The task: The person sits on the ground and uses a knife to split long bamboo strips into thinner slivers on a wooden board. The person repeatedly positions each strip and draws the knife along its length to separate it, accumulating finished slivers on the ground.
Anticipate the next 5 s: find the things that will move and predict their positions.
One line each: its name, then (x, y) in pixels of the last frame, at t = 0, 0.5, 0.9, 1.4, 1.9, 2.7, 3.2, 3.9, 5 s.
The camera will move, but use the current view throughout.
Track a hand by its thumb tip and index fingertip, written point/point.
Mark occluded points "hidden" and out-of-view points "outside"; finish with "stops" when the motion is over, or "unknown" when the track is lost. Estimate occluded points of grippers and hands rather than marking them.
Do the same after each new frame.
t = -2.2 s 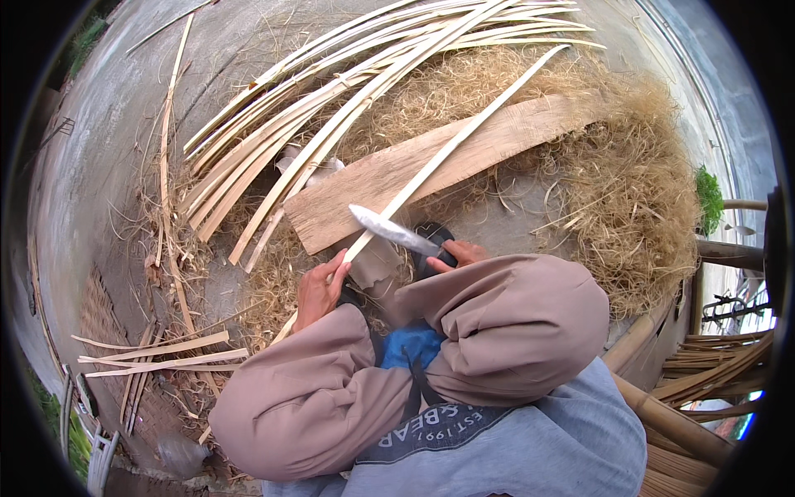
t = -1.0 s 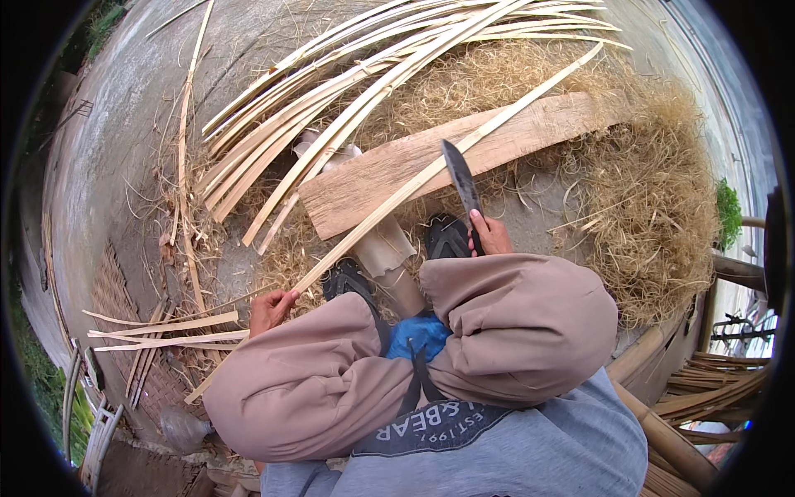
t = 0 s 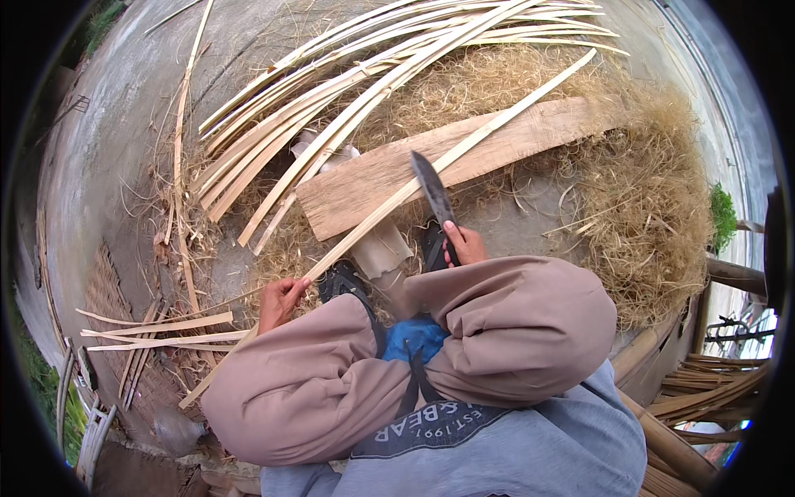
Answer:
knife with black handle: (439, 203) (488, 159) (443, 183) (465, 176) (515, 153) (517, 160) (540, 150) (547, 139) (386, 239)
long pale bamboo strip: (373, 219) (371, 230) (384, 222) (383, 221) (376, 237) (375, 228) (359, 241) (345, 255) (373, 226)
left hand: (307, 280)/(305, 296) (260, 319)/(257, 314) (368, 244)/(363, 258) (336, 266)/(330, 277) (316, 295)/(315, 282) (300, 295)/(301, 282) (275, 321)/(276, 304) (255, 335)/(256, 315) (357, 245)/(341, 264)
right hand: (441, 230)/(445, 252) (501, 196)/(514, 180) (453, 220)/(470, 222) (471, 217)/(486, 218) (517, 171)/(526, 188) (508, 186)/(521, 197) (527, 168)/(537, 184) (541, 151)/(551, 169) (421, 245)/(436, 242)

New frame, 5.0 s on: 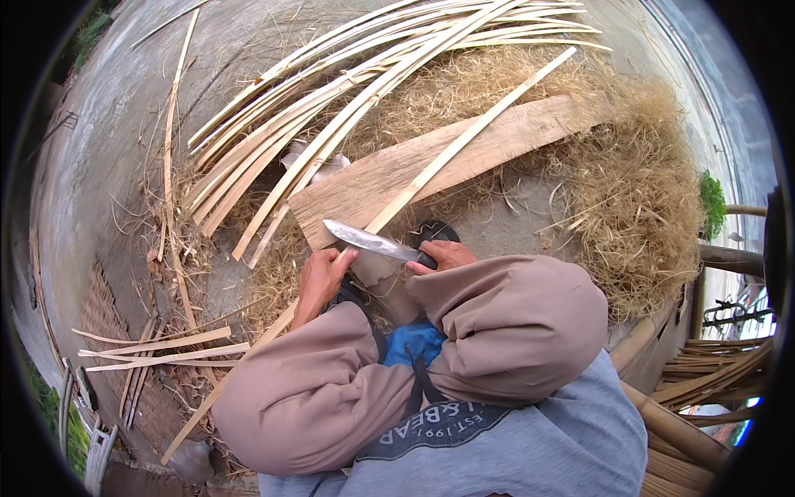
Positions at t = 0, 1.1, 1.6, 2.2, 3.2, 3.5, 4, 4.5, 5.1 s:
knife with black handle: (381, 246) (396, 239) (384, 252) (414, 211) (445, 174) (471, 164) (500, 162) (509, 163) (502, 166)
long pale bamboo strip: (368, 234) (379, 223) (373, 233) (376, 230) (373, 227) (369, 229) (350, 236) (332, 243) (355, 223)
left hand: (353, 253)/(338, 273) (356, 250)/(339, 265) (364, 255)/(355, 243) (365, 247)/(362, 238) (344, 269)/(337, 254) (323, 284)/(318, 269) (267, 321)/(262, 303) (277, 296)/(293, 297) (296, 260)/(287, 268)
right hand: (416, 250)/(431, 246) (437, 238)/(454, 238) (422, 255)/(440, 254) (441, 233)/(456, 229) (444, 221)/(460, 227) (472, 196)/(485, 211) (500, 178)/(511, 197) (507, 177)/(513, 202) (501, 177)/(505, 202)

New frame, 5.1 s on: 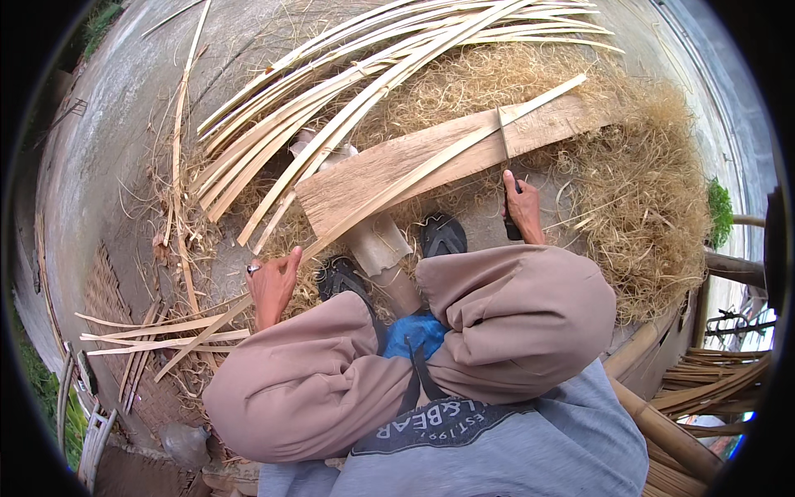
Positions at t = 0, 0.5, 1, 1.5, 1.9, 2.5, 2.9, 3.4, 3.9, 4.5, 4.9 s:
knife with black handle: (507, 162) (476, 166) (510, 160) (497, 162) (536, 164) (520, 155) (481, 163) (470, 169) (558, 144) (495, 160) (425, 203)
long pale bamboo strip: (358, 215) (366, 221) (358, 237) (351, 233) (352, 239) (341, 249) (350, 234) (354, 231) (322, 238) (353, 240) (363, 234)
left hand: (298, 251)/(289, 259) (324, 260)/(315, 284) (280, 303)/(272, 324) (291, 285)/(284, 302) (318, 259)/(304, 282) (305, 276)/(293, 298) (329, 255)/(322, 270) (339, 248)/(327, 260) (280, 297)/(276, 294) (362, 259)/(351, 230) (363, 241)/(352, 247)
right hand: (505, 172)/(509, 198) (472, 194)/(484, 210) (500, 176)/(510, 197) (498, 176)/(506, 201) (527, 182)/(532, 204) (535, 167)/(542, 189) (483, 185)/(488, 203) (483, 197)/(501, 210) (553, 151)/(550, 172) (493, 176)/(498, 197) (441, 236)/(460, 238)

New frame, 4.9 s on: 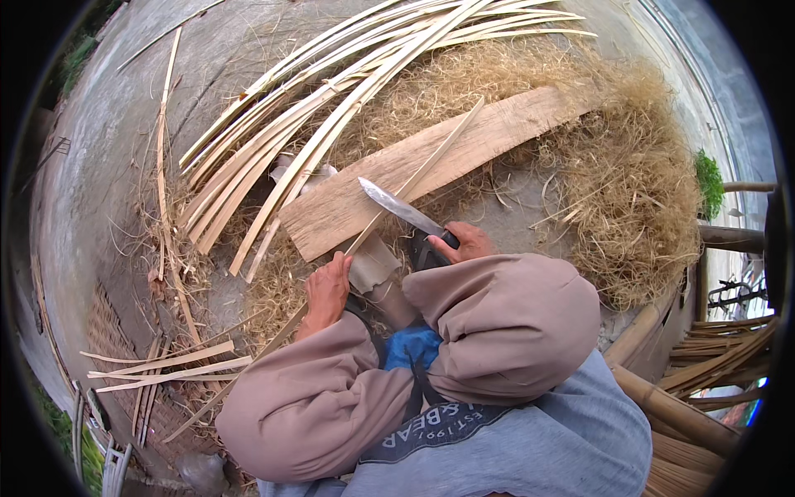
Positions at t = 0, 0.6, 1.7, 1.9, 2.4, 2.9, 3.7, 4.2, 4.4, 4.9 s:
knife with black handle: (409, 214) (520, 136) (433, 201) (454, 184) (446, 192) (455, 177) (407, 214) (444, 173) (430, 192) (410, 203)
long pale bamboo strip: (350, 251) (339, 267) (353, 247) (352, 248) (352, 249) (340, 273) (349, 256) stops
left hand: (351, 258)/(341, 266) (335, 281)/(327, 286) (361, 247)/(361, 233) (359, 250)/(358, 234) (356, 255)/(356, 239) (343, 286)/(332, 256) (346, 266)/(346, 251) (339, 264)/(342, 254) (340, 265)/(341, 256) (335, 272)/(338, 266)
right hand: (428, 245)/(447, 244) (517, 139)/(525, 165) (453, 230)/(465, 231) (465, 213)/(476, 219) (461, 220)/(473, 222) (468, 205)/(484, 212) (434, 238)/(449, 236) (455, 204)/(470, 207) (458, 207)/(471, 211) (435, 227)/(452, 225)

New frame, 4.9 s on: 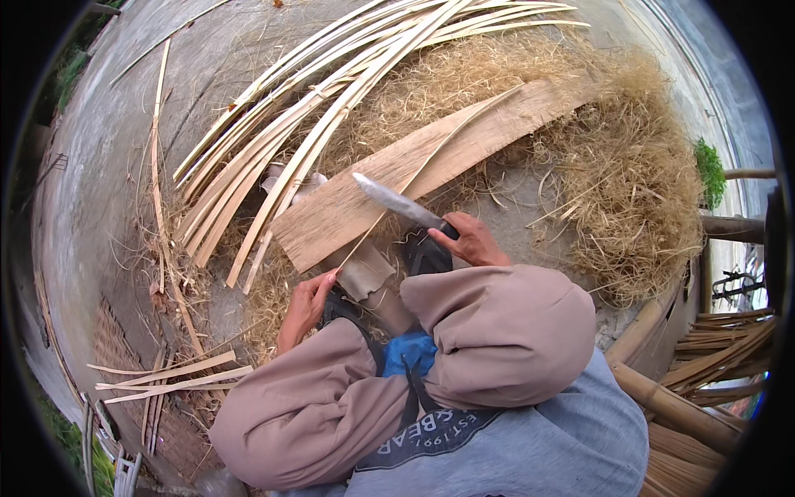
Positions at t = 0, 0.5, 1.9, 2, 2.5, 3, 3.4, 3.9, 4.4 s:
knife with black handle: (406, 207) (435, 186) (417, 218) (446, 184) (453, 168) (392, 214) (544, 154) (531, 160) (531, 160)
long pale bamboo strip: (344, 262) (341, 270) (342, 257) (343, 258) (338, 265) (332, 265) (327, 255) (241, 299) (228, 363)
left hand: (332, 278)/(336, 272) (329, 289)/(332, 280) (331, 275)/(322, 286) (330, 279)/(322, 291) (343, 270)/(334, 279) (320, 295)/(313, 281) (287, 311)/(278, 299) (179, 374)/(164, 351) (276, 339)/(297, 331)
right hand: (431, 230)/(450, 228) (458, 209)/(476, 212) (446, 232)/(466, 234) (456, 219)/(473, 226) (470, 190)/(486, 199) (413, 240)/(431, 242) (537, 158)/(541, 184) (406, 167)/(395, 124) (360, 286)/(379, 278)

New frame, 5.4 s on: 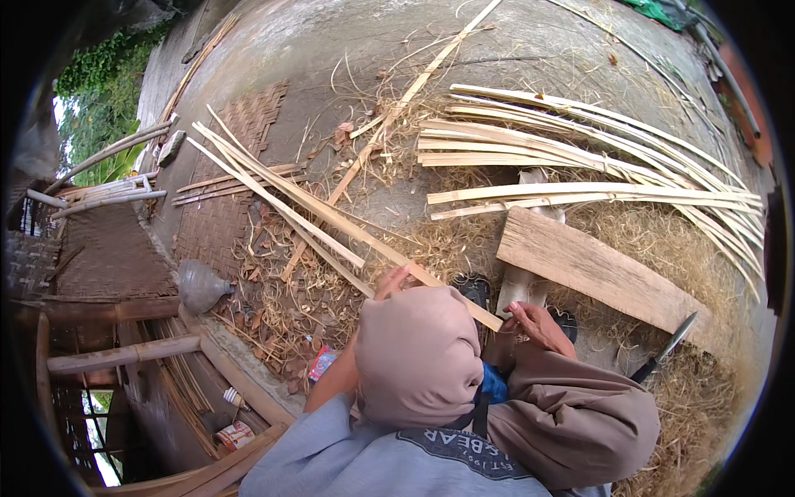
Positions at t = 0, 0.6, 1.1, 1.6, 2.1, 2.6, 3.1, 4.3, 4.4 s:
knife with black handle: (665, 349) (672, 342) (662, 348) (672, 335) (576, 311) (656, 319) (655, 323) (607, 301) (652, 325)
long pale bamboo strip: (342, 224) (287, 190) stops
long pale bamboo strip: (590, 188) (590, 188) (607, 178) (644, 275) (627, 283) (616, 290) (618, 282) (602, 283) (601, 287)
left hand: (408, 271)/(413, 265) (447, 198)/(443, 181) (464, 189)/(457, 174) (474, 286)/(491, 262) (472, 291)/(475, 281) (448, 291)/(449, 284) (440, 275)/(442, 260) (404, 287)/(392, 294) (404, 287)/(391, 294)
right hand: (513, 304)/(508, 317) (647, 348)/(665, 353) (642, 359)/(642, 366) (645, 351)/(647, 358) (569, 335)/(574, 342) (636, 336)/(635, 351) (643, 325)/(632, 340) (615, 331)/(616, 344) (632, 334)/(627, 349)

